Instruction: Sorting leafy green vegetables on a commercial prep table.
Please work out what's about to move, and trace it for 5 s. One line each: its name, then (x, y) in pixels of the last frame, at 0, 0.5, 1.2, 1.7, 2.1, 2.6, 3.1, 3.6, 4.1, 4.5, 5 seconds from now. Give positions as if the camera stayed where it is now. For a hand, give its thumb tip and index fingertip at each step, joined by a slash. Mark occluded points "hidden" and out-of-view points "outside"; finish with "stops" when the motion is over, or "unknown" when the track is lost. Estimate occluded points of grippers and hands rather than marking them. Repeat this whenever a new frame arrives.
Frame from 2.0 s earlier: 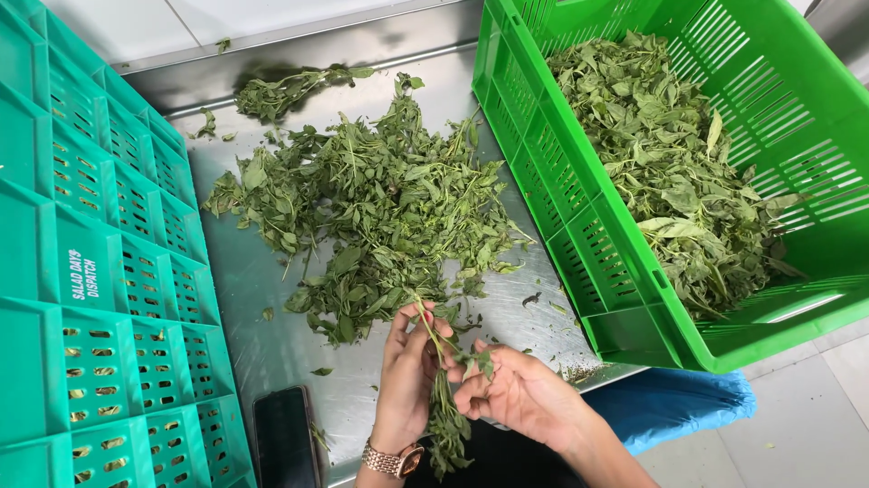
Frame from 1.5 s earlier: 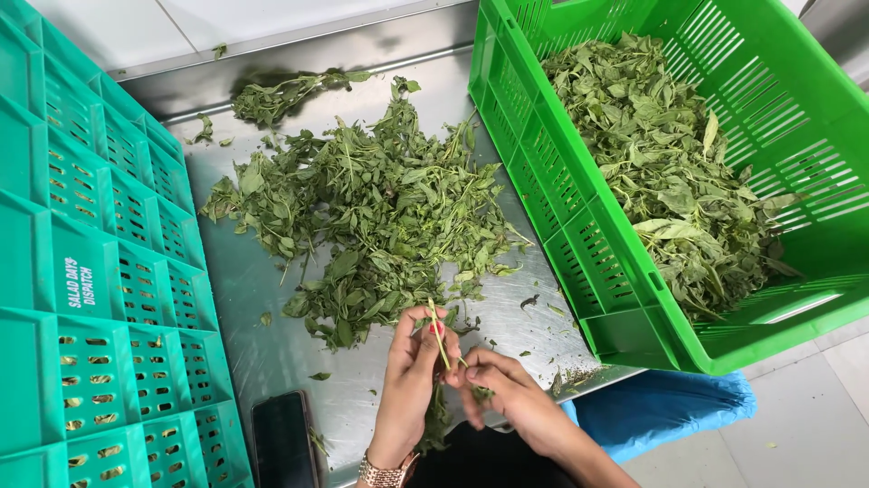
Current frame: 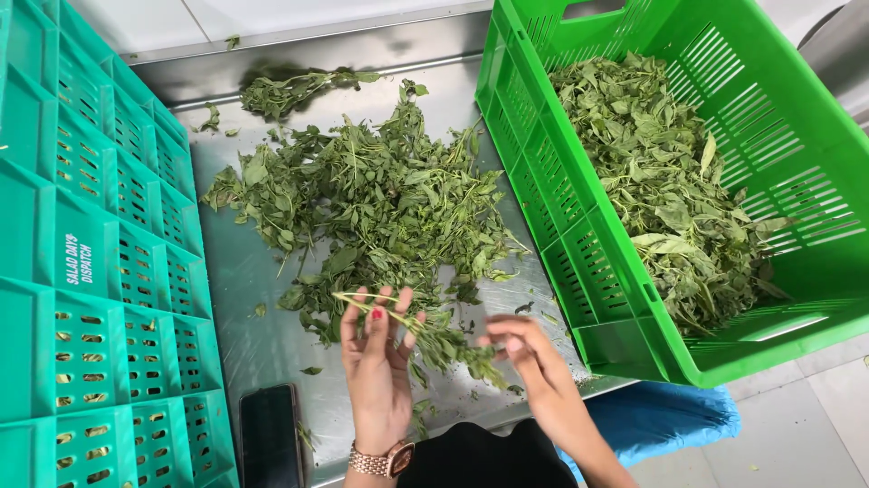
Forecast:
leafy green sprig with forked stem: (424, 333) (417, 328) (430, 330) (389, 263) (429, 296) (447, 308) (429, 321) (460, 317) (505, 365) (490, 387) (467, 401)
left hand: (377, 315)/(364, 291) (371, 313)/(358, 292) (398, 295)/(395, 281) (349, 239)/(348, 226) (390, 279)/(386, 270) (403, 288)/(398, 276) (387, 292)/(378, 279) (418, 298)/(413, 282) (506, 339)/(510, 315) (496, 340)/(496, 323) (483, 357)/(488, 348)
right hand: (507, 343)/(482, 337) (478, 370)/(481, 350) (475, 405)/(476, 417) (625, 438)/(640, 419) (525, 370)/(522, 354) (507, 347)/(517, 329) (489, 393)/(498, 380) (614, 461)/(606, 409) (512, 381)/(518, 369) (496, 393)/(503, 404) (498, 407)/(498, 389)

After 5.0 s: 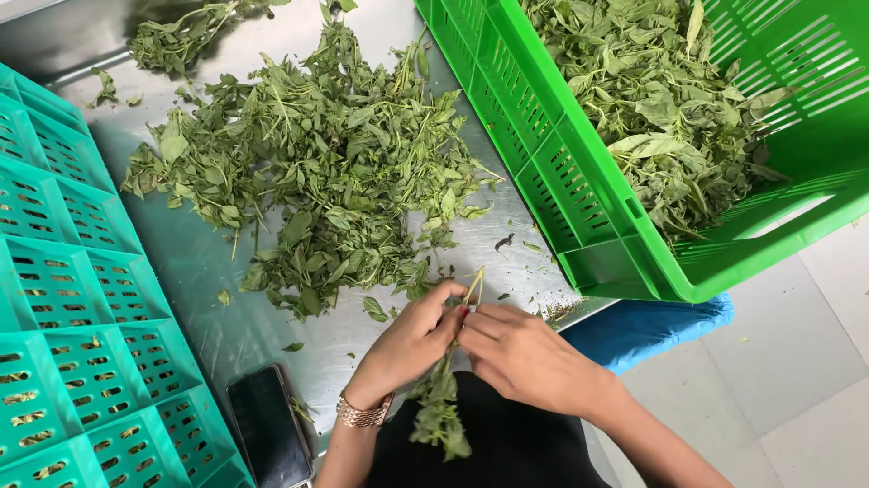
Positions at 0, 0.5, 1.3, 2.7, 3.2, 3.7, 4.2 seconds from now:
leafy green sprig with forked stem: (447, 363) (471, 367) (424, 307) (480, 271) (368, 272) (398, 285) (417, 294)
left hand: (459, 312)/(464, 301) (460, 307)/(448, 288) (379, 283)/(385, 282) (470, 291)/(471, 257) (336, 246)/(345, 236) (364, 271)/(375, 259) (376, 277)/(384, 263)
right hand: (478, 366)/(475, 349) (483, 352)/(486, 350) (652, 209)/(667, 175) (475, 308)/(486, 312) (671, 242)/(669, 250) (709, 196)/(692, 185) (463, 295)/(435, 281)

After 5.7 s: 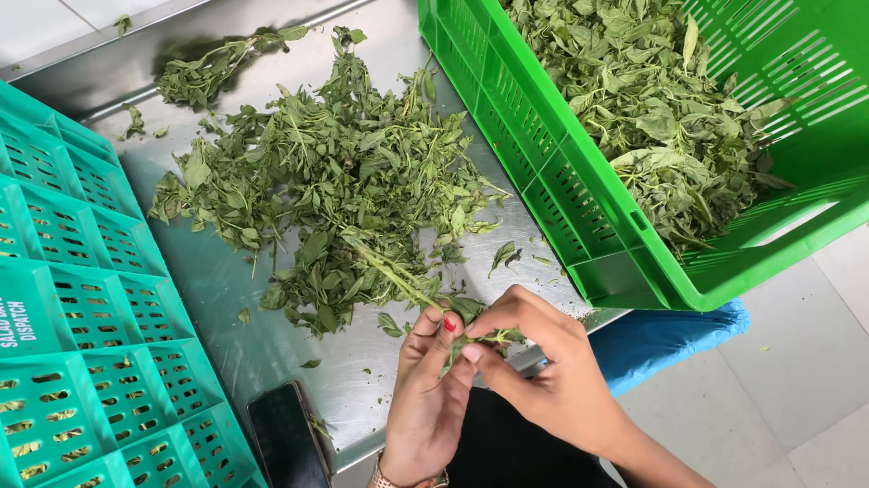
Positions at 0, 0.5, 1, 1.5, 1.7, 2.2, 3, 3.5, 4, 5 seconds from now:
leafy green sprig with forked stem: (434, 306) (441, 306) (414, 326) (414, 334) (413, 335) (412, 331) (410, 314) (420, 318) (420, 318) (410, 315)
left hand: (448, 322)/(447, 316) (457, 335)/(455, 314) (460, 352)/(447, 345) (470, 360)/(455, 349) (469, 365)/(459, 347) (461, 355)/(447, 347) (426, 323)/(424, 319) (451, 332)/(446, 321) (463, 336)/(456, 329) (441, 320)/(438, 326)
right hand: (473, 355)/(474, 331) (493, 365)/(499, 339) (498, 372)/(506, 353) (502, 377)/(516, 361) (502, 382)/(517, 361) (505, 376)/(515, 367) (501, 373)/(496, 353) (488, 357)/(488, 329) (492, 359)/(496, 338) (610, 341)/(620, 327)

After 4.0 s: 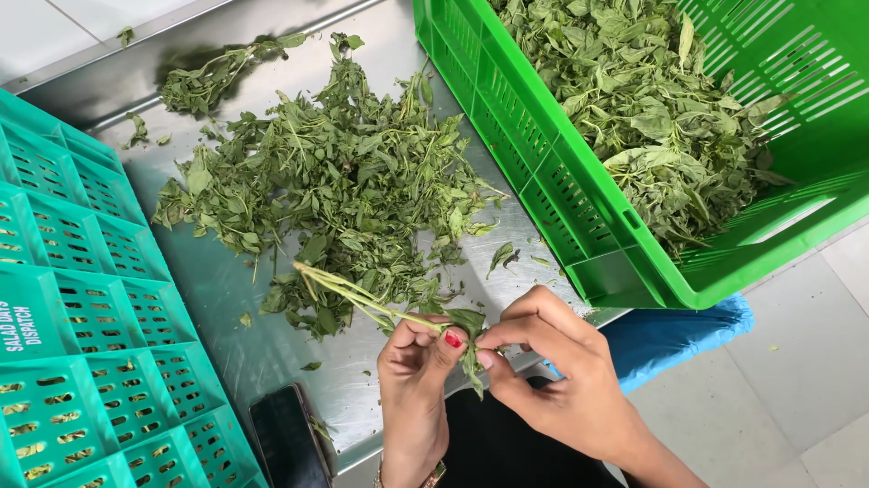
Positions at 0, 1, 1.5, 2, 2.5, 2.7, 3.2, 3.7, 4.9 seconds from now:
leafy green sprig with forked stem: (414, 320) (405, 317) (400, 324) (415, 329) (350, 342) (368, 302) (481, 300) (458, 336) (464, 361)
left hand: (457, 337)/(451, 331) (435, 321)/(433, 327) (439, 326)/(425, 335) (463, 333)/(452, 331) (407, 319)/(402, 319) (405, 317)/(395, 311) (497, 376)/(470, 299) (438, 310)/(460, 310) (460, 348)/(482, 333)
right hand: (485, 360)/(488, 338) (607, 342)/(617, 327) (473, 367)/(464, 343) (515, 346)/(505, 339) (583, 375)/(579, 370) (625, 362)/(596, 325) (487, 340)/(475, 332) (476, 342)/(457, 371) (455, 361)/(442, 370)

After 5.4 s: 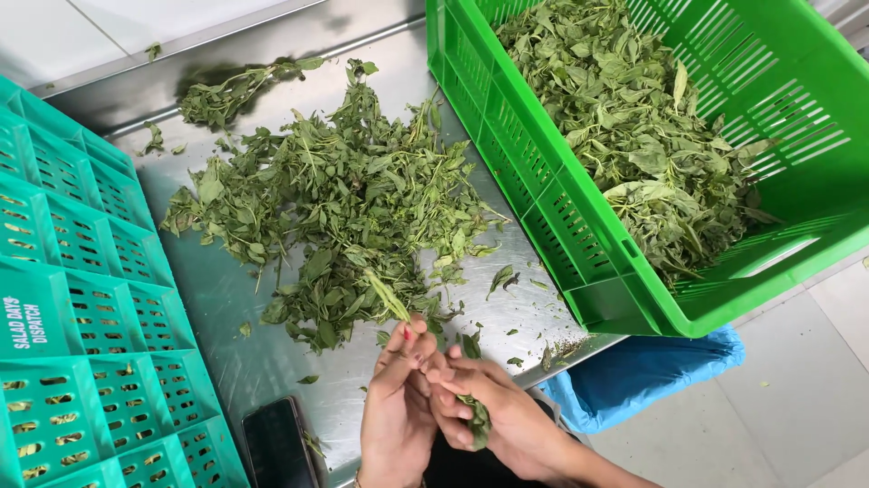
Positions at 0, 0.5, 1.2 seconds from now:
leafy green sprig with forked stem: (402, 314) (387, 315) (512, 356)
left hand: (412, 341)/(420, 325) (397, 345)/(416, 334) (484, 387)/(496, 366)
right hand: (445, 374)/(449, 397) (672, 257)/(675, 225) (516, 373)/(509, 361)

